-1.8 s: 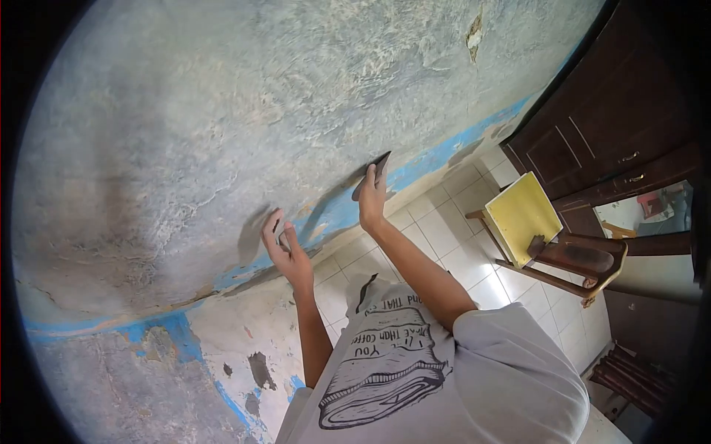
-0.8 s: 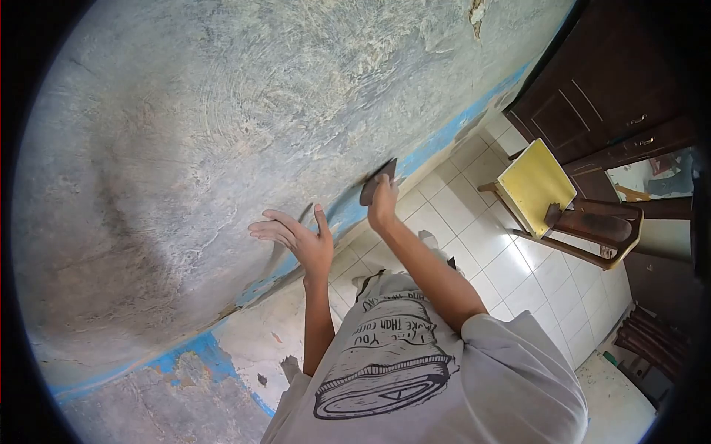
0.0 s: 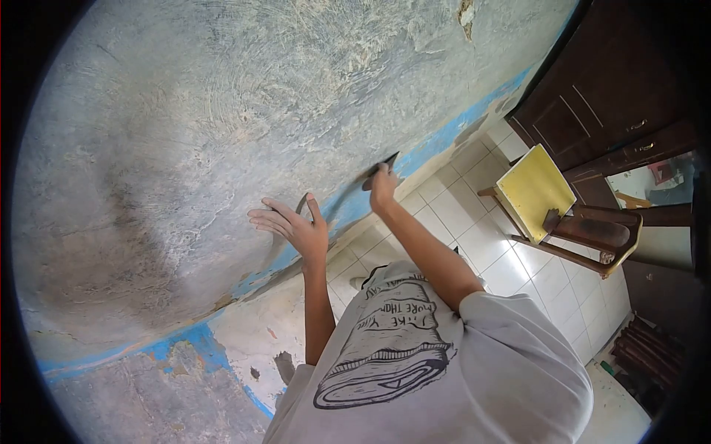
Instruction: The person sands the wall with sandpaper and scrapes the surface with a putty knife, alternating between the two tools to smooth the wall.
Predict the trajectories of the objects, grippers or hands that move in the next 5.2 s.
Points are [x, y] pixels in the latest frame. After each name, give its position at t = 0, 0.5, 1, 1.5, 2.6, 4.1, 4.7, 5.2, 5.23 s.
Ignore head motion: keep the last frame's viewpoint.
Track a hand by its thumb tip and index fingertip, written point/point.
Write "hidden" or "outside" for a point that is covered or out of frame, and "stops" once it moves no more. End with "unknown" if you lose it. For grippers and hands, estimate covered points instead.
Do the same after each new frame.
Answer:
left hand: [311, 197]/[262, 198] [333, 201]/[284, 195] [336, 203]/[289, 197] [347, 203]/[299, 196] [327, 205]/[284, 199] [321, 212]/[283, 194] [318, 215]/[286, 197] [331, 204]/[289, 193] [332, 203]/[289, 193]
right hand: [381, 164]/[378, 158] [382, 160]/[377, 162] [385, 158]/[388, 158] [387, 159]/[383, 162] [382, 160]/[372, 159] [388, 155]/[375, 153] [381, 158]/[369, 153] [394, 156]/[379, 153] [394, 156]/[379, 153]

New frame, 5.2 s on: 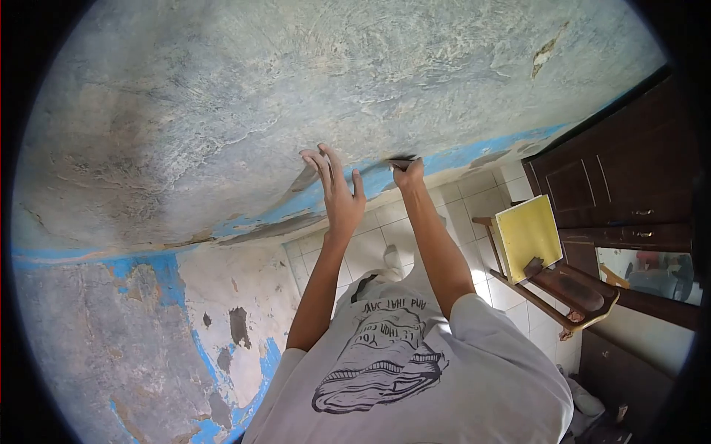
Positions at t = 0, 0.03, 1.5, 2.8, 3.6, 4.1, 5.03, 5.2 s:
folded brown sandpaper: [403, 163] [404, 163] [405, 160] [410, 162] [399, 160] [414, 163] [407, 149] [415, 151]
left hand: [357, 170]/[323, 144] [358, 170]/[323, 144] [369, 166]/[327, 146] [368, 169]/[331, 146] [371, 171]/[338, 145] [372, 176]/[344, 147] [371, 180]/[338, 153] [371, 178]/[336, 152]
right hand: [419, 153]/[405, 145] [419, 153]/[404, 145] [422, 151]/[404, 145] [425, 155]/[411, 148] [416, 153]/[402, 152] [423, 154]/[407, 149] [421, 142]/[407, 140] [431, 139]/[412, 134]

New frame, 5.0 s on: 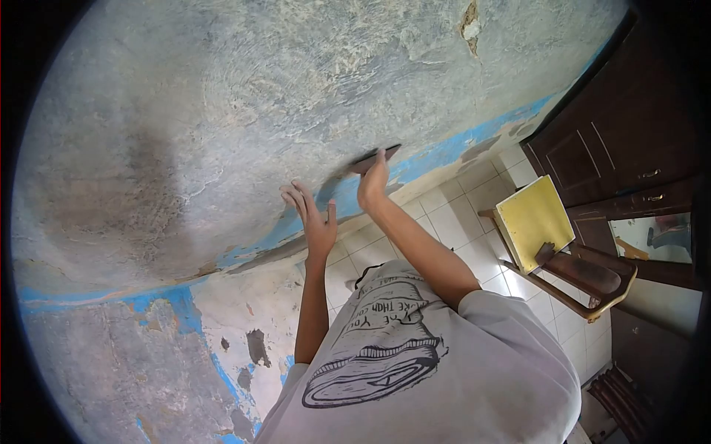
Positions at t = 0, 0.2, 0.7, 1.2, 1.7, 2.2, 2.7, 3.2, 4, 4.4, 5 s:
folded brown sandpaper: [373, 160] [378, 162] [375, 157] [391, 162] [385, 164] [395, 165] [384, 164] [383, 157] [424, 247] [432, 272] [452, 213]
left hand: [333, 200]/[296, 181] [332, 198]/[295, 180] [332, 202]/[293, 183] [333, 201]/[296, 184] [340, 207]/[306, 186] [350, 194]/[322, 172] [350, 195]/[321, 173] [345, 204]/[312, 185] [406, 259]/[419, 251] [416, 278]/[424, 264] [449, 214]/[439, 209]
right hand: [384, 151]/[374, 151] [389, 146]/[373, 145] [389, 147]/[371, 143] [402, 152]/[386, 149] [402, 155]/[383, 154] [401, 155]/[388, 155] [399, 155]/[383, 153] [397, 148]/[381, 148] [431, 244]/[424, 241] [437, 273]/[442, 274] [516, 203]/[517, 212]

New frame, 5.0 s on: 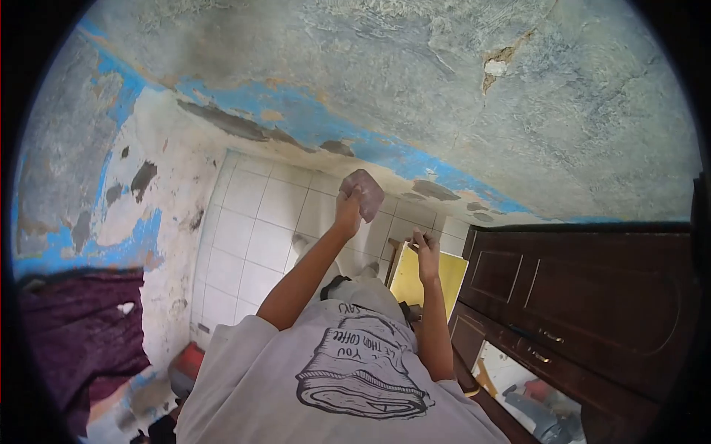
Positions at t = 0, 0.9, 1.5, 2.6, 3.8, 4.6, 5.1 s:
folded brown sandpaper: [362, 193] [353, 105] [370, 114] [368, 118] [360, 130] [358, 132] [376, 133]
left hand: [359, 189]/[356, 182] [351, 96]/[358, 101] [351, 106]/[364, 100] [345, 111]/[359, 107] [348, 114]/[357, 109] [344, 116]/[354, 112] [363, 120]/[378, 119]
right hand: [417, 230]/[411, 238] [419, 178]/[412, 178] [414, 147]/[407, 148] [447, 125]/[446, 130] [453, 133]/[441, 138] [460, 143]/[452, 140] [484, 164]/[471, 155]

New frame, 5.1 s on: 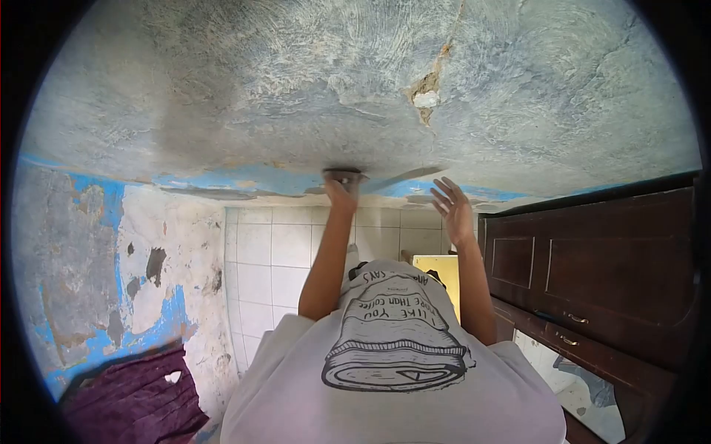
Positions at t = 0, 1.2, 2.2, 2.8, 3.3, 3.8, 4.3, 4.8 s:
folded brown sandpaper: [344, 178] [325, 275] [372, 180] [377, 177] [365, 173] [377, 178] [367, 173] [374, 178]
left hand: [328, 169]/[343, 161] [300, 275]/[307, 271] [276, 182]/[249, 154] [287, 172]/[260, 138] [300, 175]/[283, 139] [306, 177]/[283, 141] [307, 177]/[284, 140] [313, 180]/[288, 142]
right hand: [457, 186]/[443, 177] [324, 274]/[325, 264] [360, 181]/[379, 174] [362, 175]/[386, 174] [352, 174]/[381, 173] [361, 179]/[376, 174] [352, 179]/[380, 172] [364, 178]/[384, 169]

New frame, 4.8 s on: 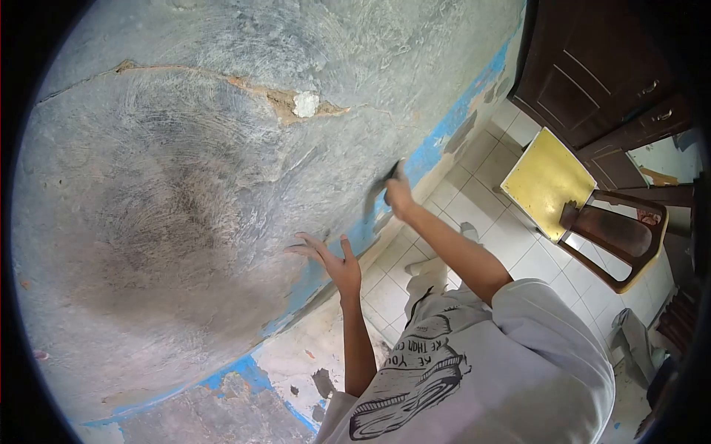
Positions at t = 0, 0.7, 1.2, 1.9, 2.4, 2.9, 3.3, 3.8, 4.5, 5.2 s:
folded brown sandpaper: [393, 175] [396, 165] [383, 179] [376, 175] [403, 166] [387, 175] [380, 186] [399, 170] [405, 162] [393, 156]
left hand: [343, 235]/[296, 233] [347, 228]/[298, 230] [350, 222]/[301, 228] [350, 236]/[300, 231] [352, 235]/[302, 232] [351, 235]/[301, 233] [348, 238]/[303, 233] [354, 236]/[312, 232] [361, 233]/[320, 227] [368, 230]/[324, 224]
right hand: [385, 186]/[393, 161] [390, 170]/[405, 148] [382, 190]/[392, 158] [373, 188]/[388, 154] [389, 180]/[394, 162] [380, 184]/[394, 161] [384, 186]/[390, 157] [391, 174]/[399, 148] [393, 160]/[399, 140] [387, 165]/[405, 133]

